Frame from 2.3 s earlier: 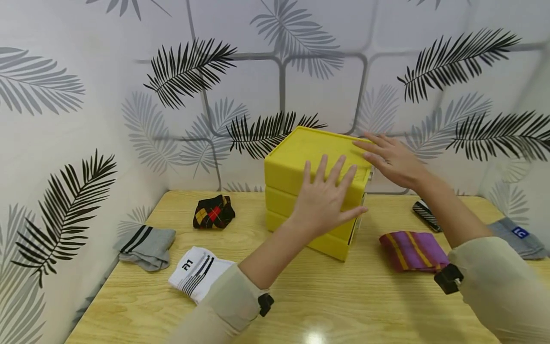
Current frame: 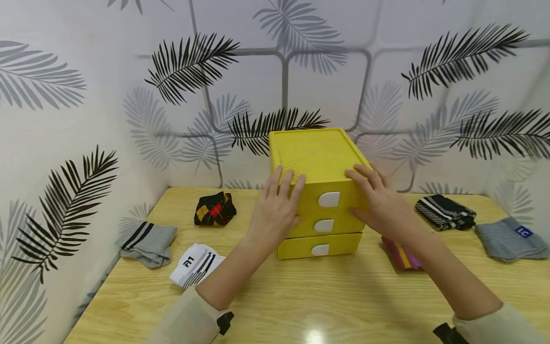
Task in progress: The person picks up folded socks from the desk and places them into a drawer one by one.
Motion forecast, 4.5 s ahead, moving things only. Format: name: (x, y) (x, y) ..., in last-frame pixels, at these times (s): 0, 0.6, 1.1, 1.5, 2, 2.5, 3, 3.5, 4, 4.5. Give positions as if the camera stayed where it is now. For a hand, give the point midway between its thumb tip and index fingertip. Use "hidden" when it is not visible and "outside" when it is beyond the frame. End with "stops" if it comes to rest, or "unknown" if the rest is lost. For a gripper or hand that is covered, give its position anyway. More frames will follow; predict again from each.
yellow drawer cabinet: (319, 177) (315, 172) (313, 167) stops
yellow drawer with white handle: (327, 199) (318, 191) (315, 187) (315, 187) (315, 187) (315, 187) (316, 187) (316, 187) (318, 197) (321, 204)
left hand: (301, 195) (294, 188) (292, 183) (295, 158) (290, 140) (287, 140) unknown
right hand: (344, 191) (337, 185) (334, 183) (334, 182) (334, 182) (314, 191) (310, 185) (310, 184) (313, 195) (317, 206)

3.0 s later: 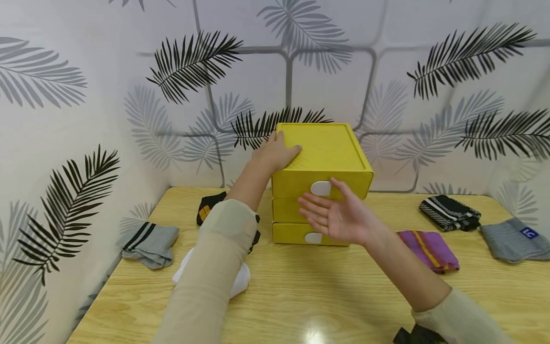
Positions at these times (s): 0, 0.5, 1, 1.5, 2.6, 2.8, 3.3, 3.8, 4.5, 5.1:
yellow drawer with white handle: (321, 187) (320, 187) (323, 197) (326, 205) (330, 217) (332, 221) (333, 227) (329, 230) stops
right hand: (315, 186) (315, 184) (318, 195) (322, 206) (327, 230) (328, 236) (331, 247) (327, 253) (328, 258) (411, 202)

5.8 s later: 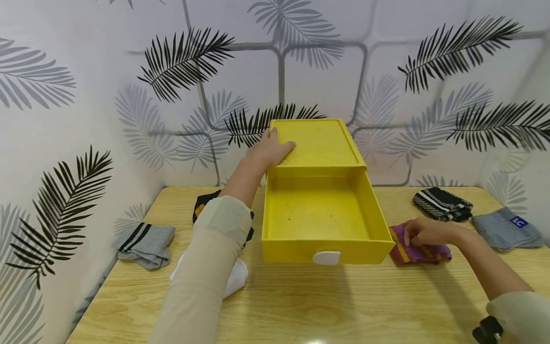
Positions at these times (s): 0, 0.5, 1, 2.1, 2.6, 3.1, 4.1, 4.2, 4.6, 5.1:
purple socks with orange stripes: (418, 245) (418, 250) (416, 253) (424, 213) (419, 190) (392, 189) (308, 206) (305, 209) (296, 214) (296, 215)
right hand: (401, 238) (397, 239) (399, 237) (419, 197) (416, 173) (392, 171) (314, 191) (310, 194) (301, 203) (303, 204)

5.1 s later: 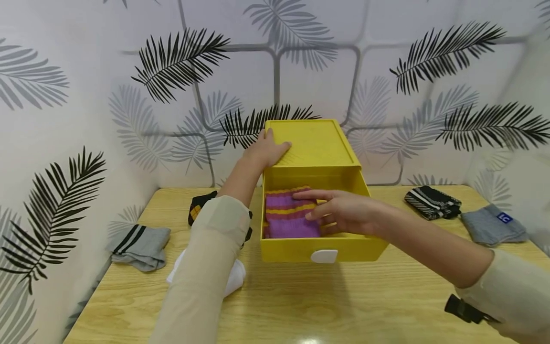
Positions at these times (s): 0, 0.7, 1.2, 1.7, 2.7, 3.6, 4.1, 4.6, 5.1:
gray socks with blue LC label: (494, 226) (494, 226) (494, 226) (498, 222) (451, 238) (412, 236) (407, 236) (409, 231) (414, 216)
right hand: (300, 203) (358, 178) (436, 178) (455, 217) (419, 248) (397, 226) (392, 227) (397, 223) (405, 208)

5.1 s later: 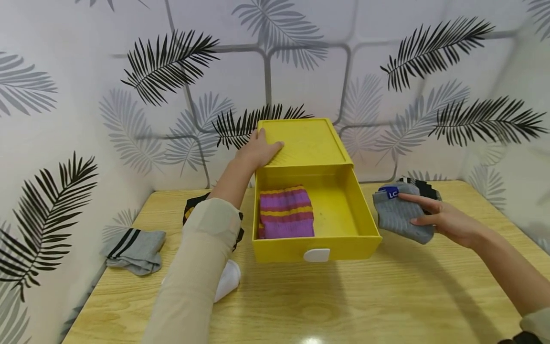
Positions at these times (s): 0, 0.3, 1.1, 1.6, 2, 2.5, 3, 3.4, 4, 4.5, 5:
yellow drawer with white handle: (314, 223) (314, 223) (314, 223) (314, 223) (314, 223) (314, 223) (314, 223) (314, 223) (315, 224) (316, 215) (316, 211)
gray socks with blue LC label: (404, 213) (407, 201) (377, 182) (333, 193) (327, 203) (326, 208) (317, 187) stops
right hand: (397, 205) (401, 193) (377, 171) (334, 186) (328, 194) (327, 202) (326, 202) (305, 270) (306, 248) (306, 233) (305, 225)

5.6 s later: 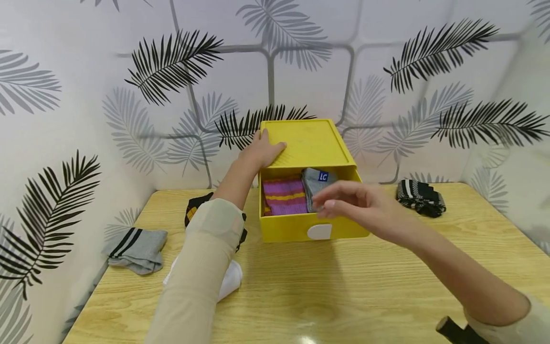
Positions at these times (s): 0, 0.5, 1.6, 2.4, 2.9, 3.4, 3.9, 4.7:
yellow drawer with white handle: (317, 212) (317, 212) (316, 212) (313, 205) stops
right hand: (316, 204) (301, 183) (309, 229) (304, 214) (309, 196) (298, 186) (301, 218) (304, 210)

